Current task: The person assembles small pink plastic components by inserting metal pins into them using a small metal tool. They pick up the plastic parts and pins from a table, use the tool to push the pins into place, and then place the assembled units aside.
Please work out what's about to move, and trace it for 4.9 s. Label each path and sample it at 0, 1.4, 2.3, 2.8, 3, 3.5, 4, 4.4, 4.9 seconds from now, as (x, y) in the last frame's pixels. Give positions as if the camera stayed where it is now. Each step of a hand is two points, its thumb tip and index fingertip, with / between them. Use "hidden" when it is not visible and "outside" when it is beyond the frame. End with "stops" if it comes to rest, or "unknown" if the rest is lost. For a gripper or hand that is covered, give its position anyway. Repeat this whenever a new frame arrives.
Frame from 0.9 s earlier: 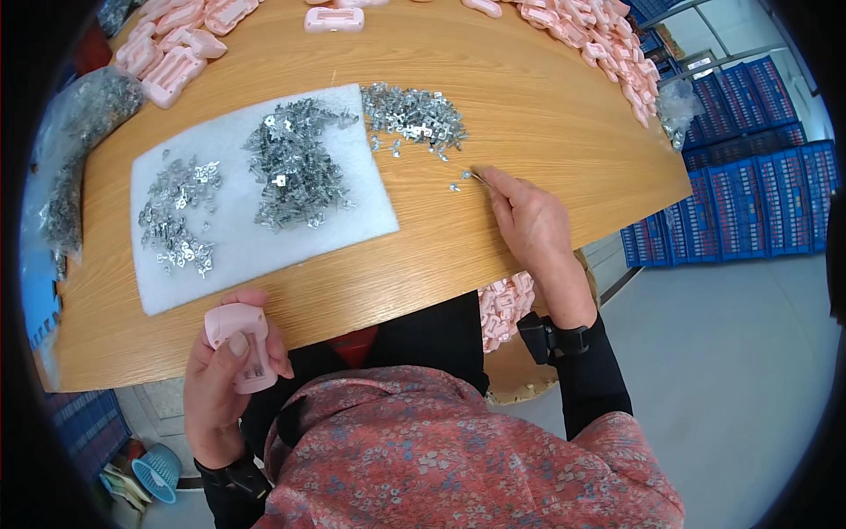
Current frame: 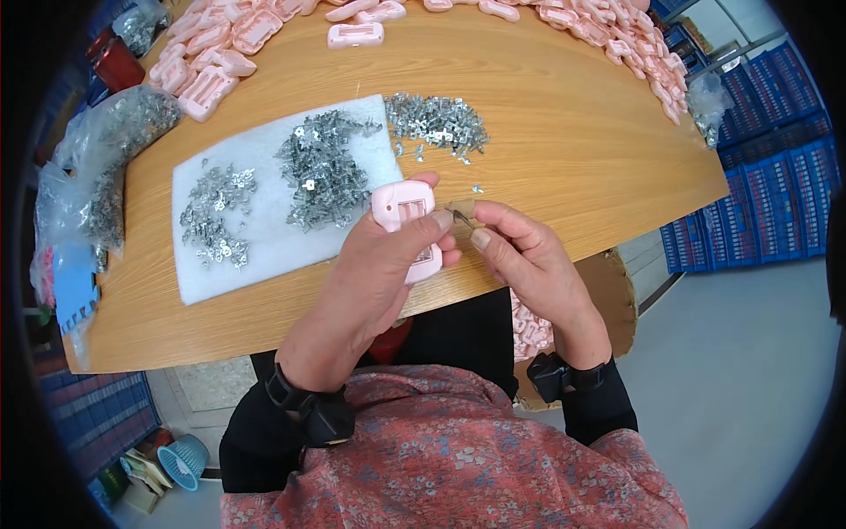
pink plastic shell: (407, 230) (394, 272) (402, 283) (409, 280) (411, 282) (422, 300) (364, 296) (365, 303) (313, 341)
small metal screwdriver tool: (473, 224) (465, 228) (445, 249) (465, 249) (469, 232) (456, 242) (449, 254) (431, 242) (403, 226)
small metal contact pin: (472, 231) (441, 253) hidden hidden hidden hidden hidden hidden hidden
left hand: (444, 215)/(434, 186) (394, 225)/(431, 236) (375, 226)/(434, 257) (378, 223)/(437, 247) (383, 225)/(442, 240) (420, 280)/(431, 249) (365, 252)/(405, 259) (371, 267)/(402, 275) (304, 318)/(338, 272)
right hand: (478, 237)/(463, 215) (451, 248)/(448, 255) (437, 259)/(446, 250) (445, 250)/(450, 232) (445, 246)/(447, 233) (436, 262)/(430, 252) (416, 279)/(409, 239) (402, 273)/(405, 256) (380, 243)/(380, 224)

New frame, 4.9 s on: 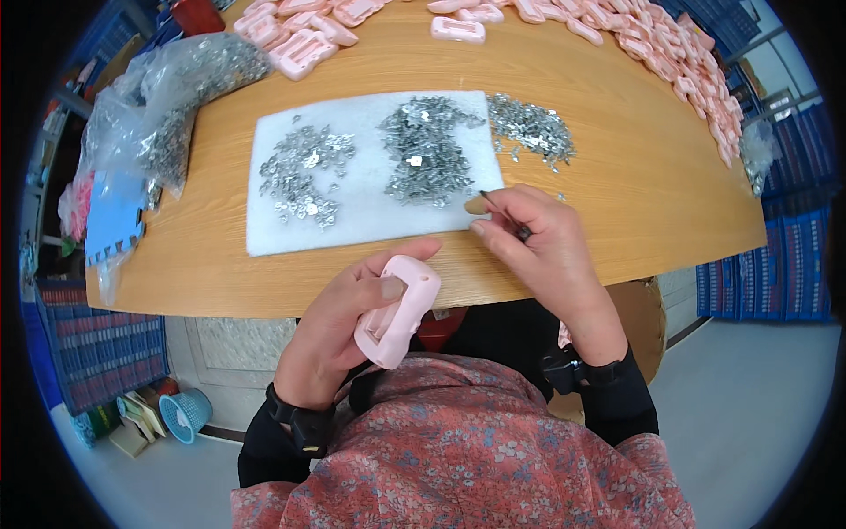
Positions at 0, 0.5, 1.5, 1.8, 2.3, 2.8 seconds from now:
pink plastic shell: (397, 311) (352, 303) (449, 249) (444, 233) (442, 231) (436, 232)
small metal screwdriver tool: (505, 216) (497, 181) (528, 245) (529, 229) (520, 210) (513, 209)
small metal contact pin: hidden hidden (492, 264) (493, 234) (491, 231) (484, 228)
left hand: (396, 286)/(431, 248) (343, 281)/(376, 247) (480, 244)/(484, 214) (482, 224)/(471, 190) (480, 227)/(467, 189) (473, 224)/(461, 189)
right hand: (481, 227)/(482, 210) (490, 198)/(492, 183) (505, 261)/(507, 252) (505, 243)/(511, 235) (501, 233)/(490, 229) (488, 235)/(481, 227)

